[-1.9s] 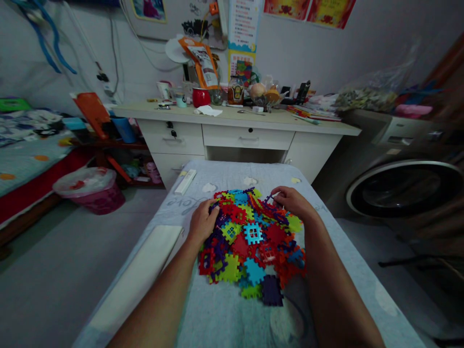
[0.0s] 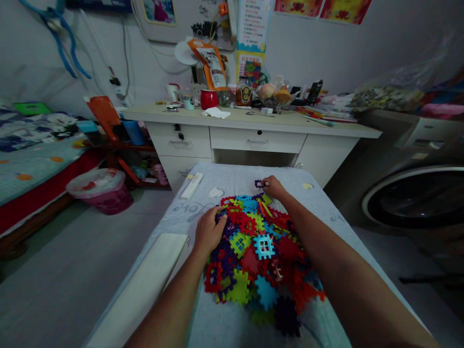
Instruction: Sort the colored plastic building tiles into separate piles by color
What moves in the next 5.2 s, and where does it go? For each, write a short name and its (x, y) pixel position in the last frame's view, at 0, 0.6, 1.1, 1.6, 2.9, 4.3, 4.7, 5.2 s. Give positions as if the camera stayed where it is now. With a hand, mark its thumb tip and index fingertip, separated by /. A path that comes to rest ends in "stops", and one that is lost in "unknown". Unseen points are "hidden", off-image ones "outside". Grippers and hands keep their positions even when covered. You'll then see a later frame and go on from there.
lime green tile: hidden (270, 200) (285, 194) hidden (293, 185) stops
solid purple tile: hidden hidden hidden hidden hidden hidden (235, 199) (244, 193)
left hand: (224, 216)/(224, 208) (224, 216)/(224, 209) (224, 215)/(224, 208) (224, 215)/(224, 209) (224, 215)/(224, 208) (222, 210)/(223, 208) (217, 209)/(221, 206) (223, 210)/(223, 206)
right hand: (266, 188)/(261, 186) (270, 205)/(263, 199) (289, 193)/(287, 189) unknown

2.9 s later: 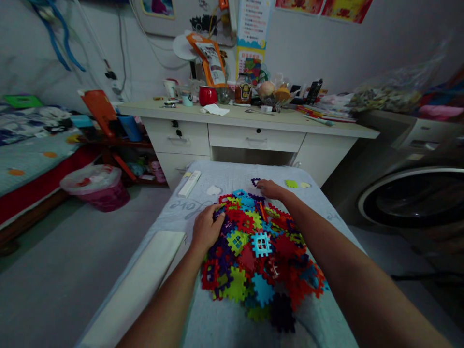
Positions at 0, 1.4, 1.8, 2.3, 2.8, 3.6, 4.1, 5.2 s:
solid purple tile: hidden hidden (233, 197) (242, 191) (263, 178) stops
purple window tile: hidden hidden hidden hidden hidden (260, 195) (258, 196) (254, 179)
left hand: (222, 213)/(222, 206) (219, 208)/(221, 205) (214, 206)/(218, 204) (220, 208)/(221, 204) stops
right hand: (262, 191)/(256, 191) (243, 200)/(237, 203) (238, 200)/(229, 195) (246, 187)/(243, 186) (265, 179)/(266, 177) (266, 202)/(261, 198) (264, 199)/(263, 195) (262, 183)/(256, 180)

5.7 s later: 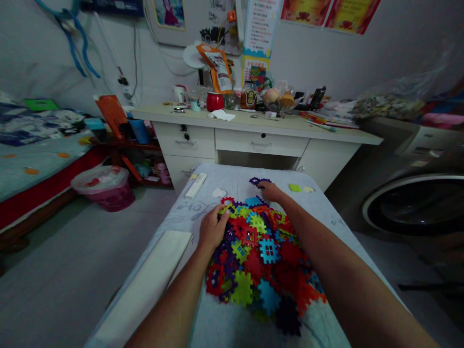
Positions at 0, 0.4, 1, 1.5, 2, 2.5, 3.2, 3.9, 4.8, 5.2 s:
small purple tile: hidden (260, 199) (260, 200) (264, 191) (261, 188) stops
solid light blue tile: (253, 201) (253, 201) (253, 201) (253, 201) (253, 201) (253, 201) (253, 206) (312, 205) (307, 204) (306, 203)
right hand: (264, 193)/(256, 187) (266, 205)/(265, 205) (264, 207)/(264, 207) (262, 192)/(265, 193) (254, 190)/(256, 189) (265, 198)/(260, 195) (259, 205)/(255, 204) (316, 206)/(315, 204) (289, 190)/(291, 188) (301, 205)/(304, 195)

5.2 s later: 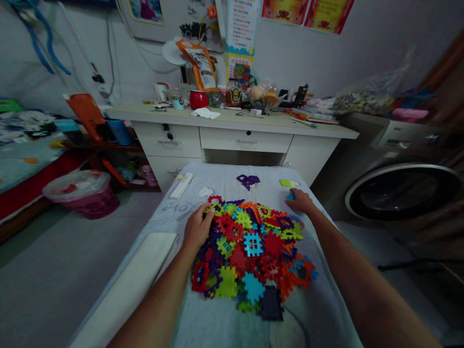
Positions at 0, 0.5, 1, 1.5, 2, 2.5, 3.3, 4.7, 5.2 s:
solid light blue tile: (290, 197) (298, 204) stops
light blue tile: hidden hidden hidden hidden hidden hidden (269, 219) (299, 205) (298, 203)
right hand: (287, 199)/(290, 190) (292, 204)/(293, 200) (277, 212)/(273, 213) (258, 221)/(256, 212) (282, 209)/(275, 206) (275, 222)/(268, 217) (274, 222)/(272, 218) (305, 218)/(300, 210) (301, 217)/(299, 206)

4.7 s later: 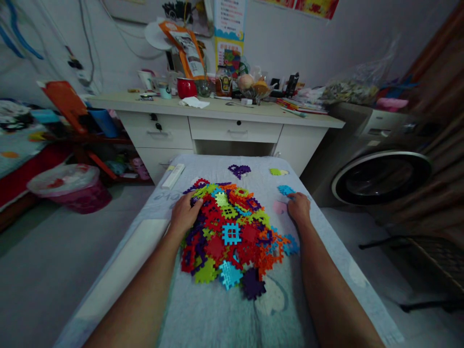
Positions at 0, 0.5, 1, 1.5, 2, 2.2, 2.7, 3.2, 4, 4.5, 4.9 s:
purple open frame tile: hidden hidden hidden (258, 202) (256, 201) (254, 191) (246, 176) (238, 172) stops
right hand: (292, 203)/(288, 196) (288, 202)/(287, 192) (287, 201)/(284, 195) (258, 208)/(256, 198) (259, 203)/(259, 198) (257, 191)/(259, 188) (247, 173)/(249, 171) (238, 178)/(238, 170) (218, 185)/(215, 189) (205, 181)/(201, 182) (208, 196)/(200, 186)

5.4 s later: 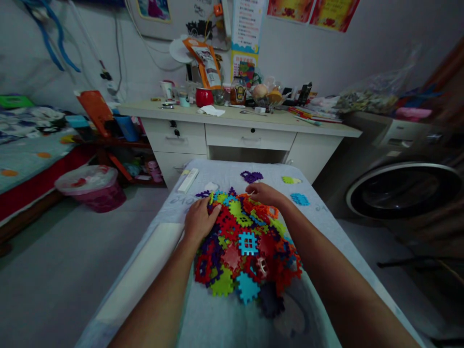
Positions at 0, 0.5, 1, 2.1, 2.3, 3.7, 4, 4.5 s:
orange frame tile: (245, 197) (246, 200) (279, 198) (310, 222) stops
orange arch tile: hidden hidden (272, 210) (272, 210) (272, 210) (320, 218) (315, 218) (314, 219)
right hand: (252, 198)/(246, 195) (252, 206)/(246, 203) (284, 200)/(284, 198) (308, 227)/(311, 220) (311, 225)/(313, 218) (318, 220)/(324, 218) (310, 221)/(314, 215) (307, 220)/(312, 215)

